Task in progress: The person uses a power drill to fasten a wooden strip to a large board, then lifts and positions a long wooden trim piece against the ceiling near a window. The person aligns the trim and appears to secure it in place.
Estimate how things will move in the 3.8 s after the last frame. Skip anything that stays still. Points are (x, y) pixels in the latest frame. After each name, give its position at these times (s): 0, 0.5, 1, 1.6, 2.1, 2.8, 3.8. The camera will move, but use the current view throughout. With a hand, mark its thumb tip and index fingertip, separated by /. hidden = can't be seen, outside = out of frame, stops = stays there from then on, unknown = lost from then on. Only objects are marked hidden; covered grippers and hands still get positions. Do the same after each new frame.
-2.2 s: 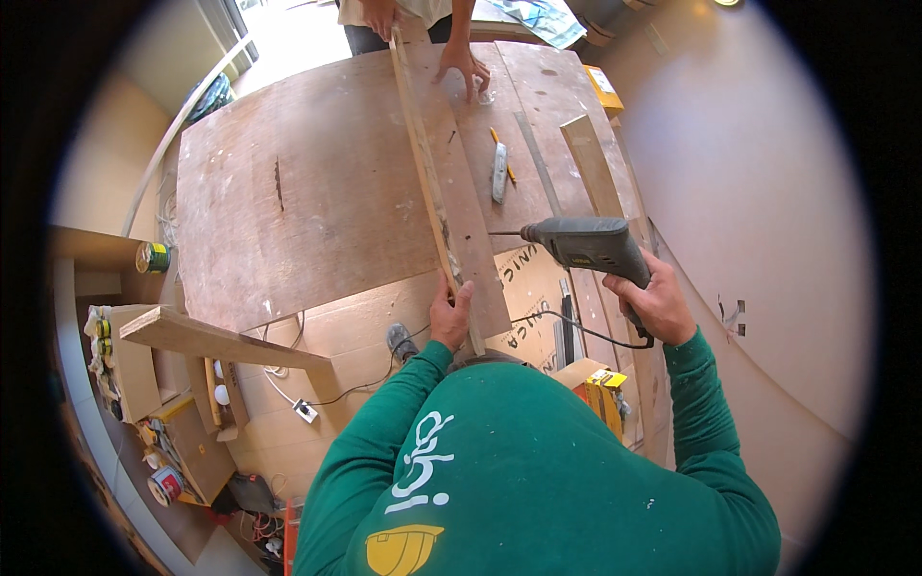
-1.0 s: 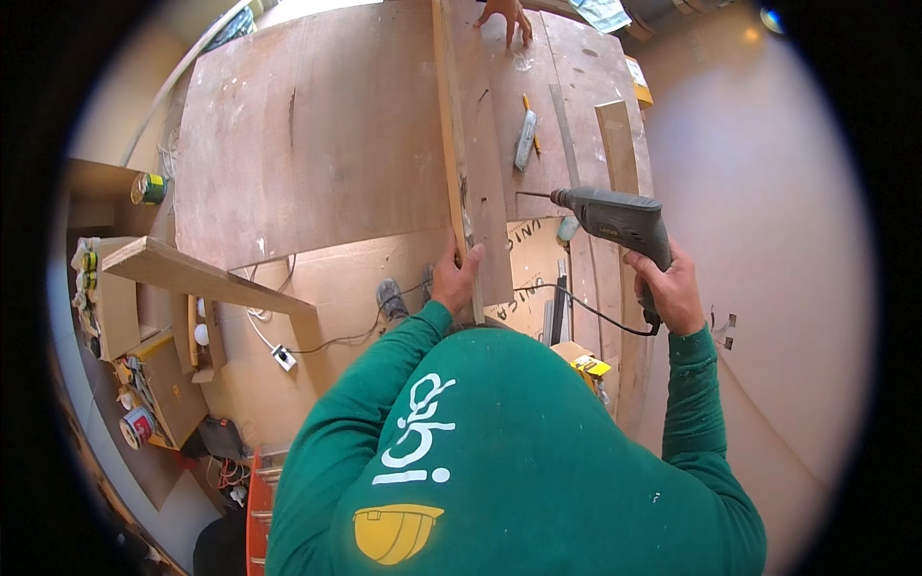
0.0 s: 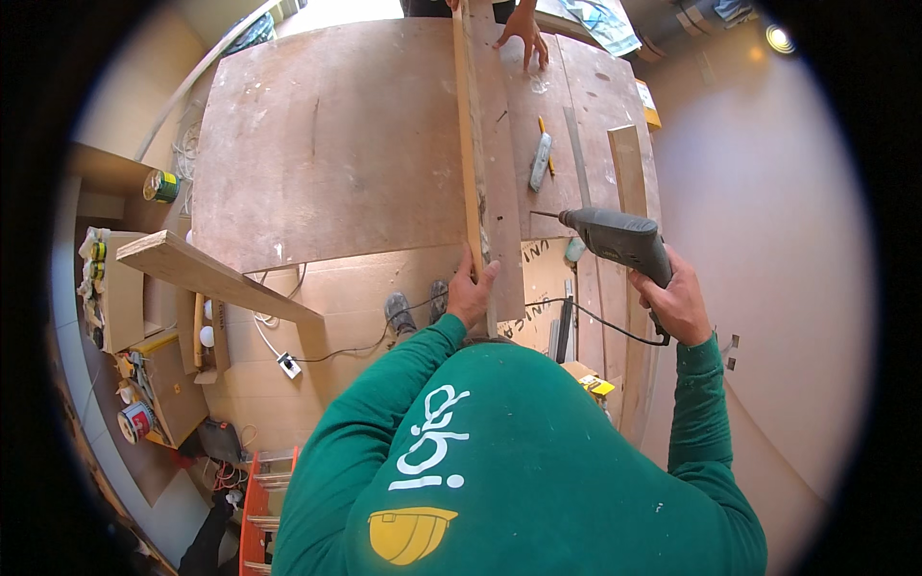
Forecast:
gray corded power drill: (622, 238) (623, 244) (622, 243) (617, 233) (607, 229) (608, 229) (589, 194)
right hand: (636, 275)/(638, 260) (637, 278)/(641, 265) (634, 278)/(637, 255) (633, 270)/(636, 241) (624, 266)/(629, 232) (625, 266)/(630, 235) (614, 233)/(606, 195)

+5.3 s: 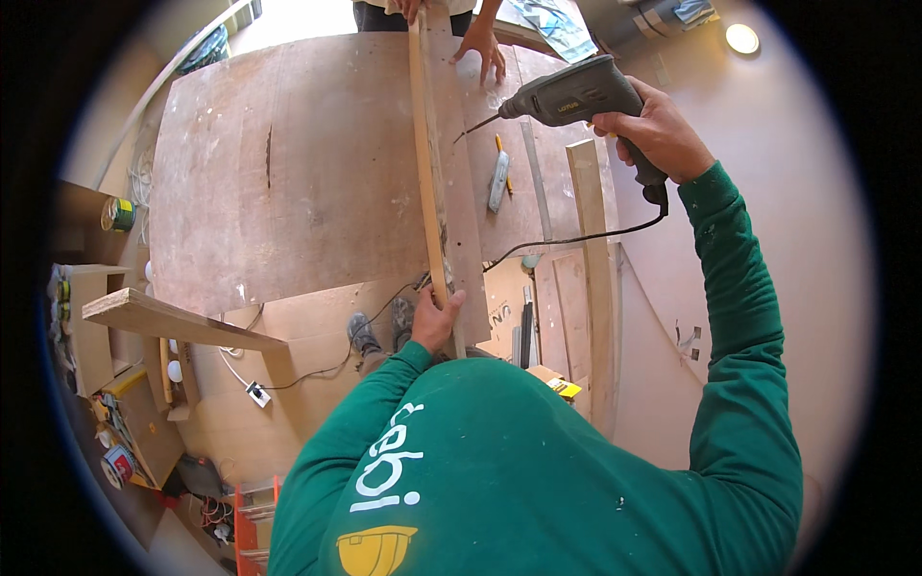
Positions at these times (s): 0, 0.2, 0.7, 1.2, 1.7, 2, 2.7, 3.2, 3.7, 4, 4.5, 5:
gray corded power drill: (576, 92) (570, 91) (564, 96) (564, 95) (561, 92) (563, 93) (560, 94) (554, 74) (544, 75) (536, 80) (527, 87) (515, 87)
right hand: (598, 119)/(600, 104) (590, 117)/(591, 100) (584, 123)/(583, 101) (582, 121)/(582, 98) (580, 119)/(581, 97) (582, 121)/(580, 96) (581, 120)/(577, 90) (576, 97)/(572, 75) (566, 100)/(562, 78) (562, 106)/(555, 74) (553, 110)/(545, 77) (538, 111)/(530, 79)

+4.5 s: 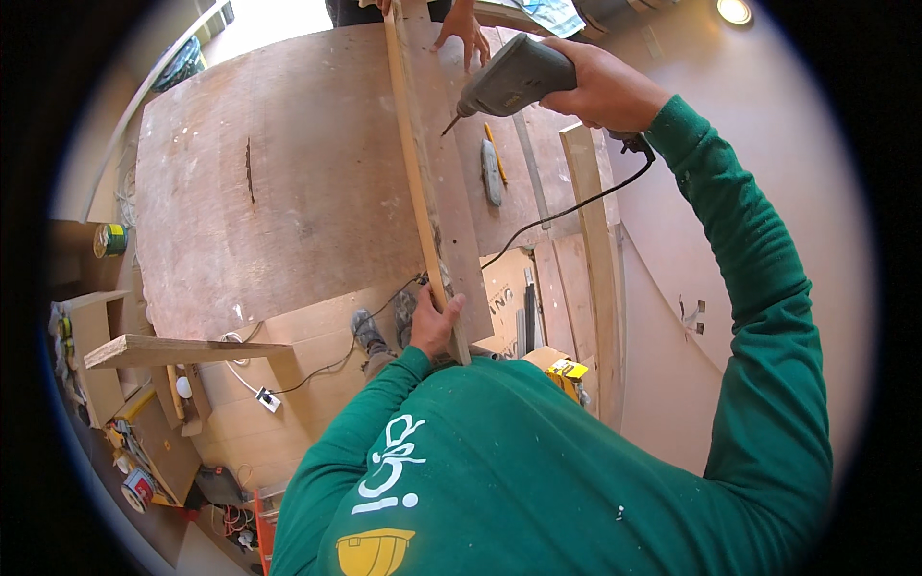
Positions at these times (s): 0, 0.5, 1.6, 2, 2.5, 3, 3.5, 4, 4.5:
gray corded power drill: (516, 76) (502, 76) (545, 179) (550, 192) stops
wide plywood plank: (187, 350) (187, 350) (187, 350) (187, 350) (222, 347) (349, 284) (338, 324) (248, 331) (241, 292)
left hand: (460, 299)/(437, 284) (459, 298)/(438, 285) (343, 426)/(336, 428) (345, 464)/(341, 463) (332, 511)/(336, 508) (293, 501)/(294, 494) (264, 481)/(258, 472) (178, 390)/(167, 373) (181, 362)/(177, 329)
right hand: (546, 101)/(534, 65) (530, 103)/(518, 68) (556, 204)/(549, 211) (327, 343)/(318, 300) (246, 350)/(244, 321) (424, 265)/(431, 237) (380, 332)/(386, 307) (416, 340)/(410, 312) (361, 280)/(387, 253)

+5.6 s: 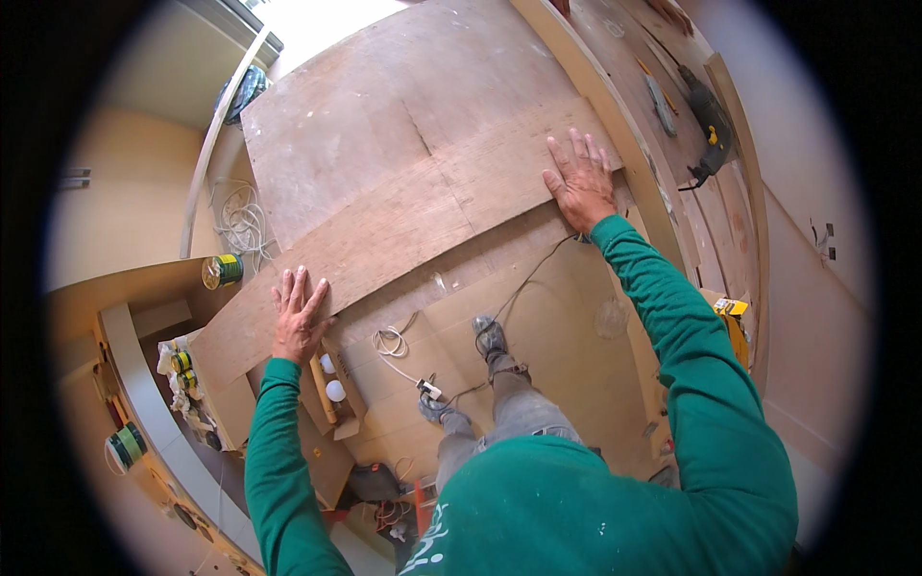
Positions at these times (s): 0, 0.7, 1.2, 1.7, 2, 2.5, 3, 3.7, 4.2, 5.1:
wide plywood plank: (418, 219) (429, 243) (439, 262) (448, 283) (432, 254) (430, 214) (424, 206) (428, 237) (433, 259) (437, 261)
left hand: (328, 324)/(324, 283) (354, 313)/(329, 285) (347, 316)/(331, 294) (347, 318)/(331, 294) (348, 315)/(330, 292) (343, 298)/(325, 272) (334, 274)/(309, 248) (339, 285)/(314, 255) (347, 287)/(314, 254) (357, 316)/(324, 246)
right hand: (545, 177)/(550, 141) (555, 193)/(558, 153) (558, 197)/(563, 159) unknown

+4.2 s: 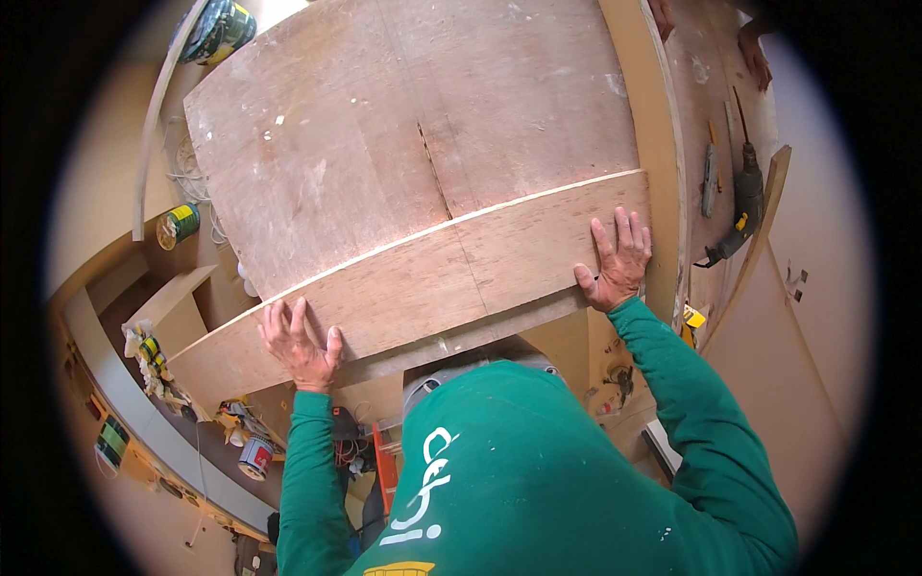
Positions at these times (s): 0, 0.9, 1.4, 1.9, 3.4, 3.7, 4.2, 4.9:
left hand: (339, 329)/(298, 296) (353, 361)/(311, 291) unknown

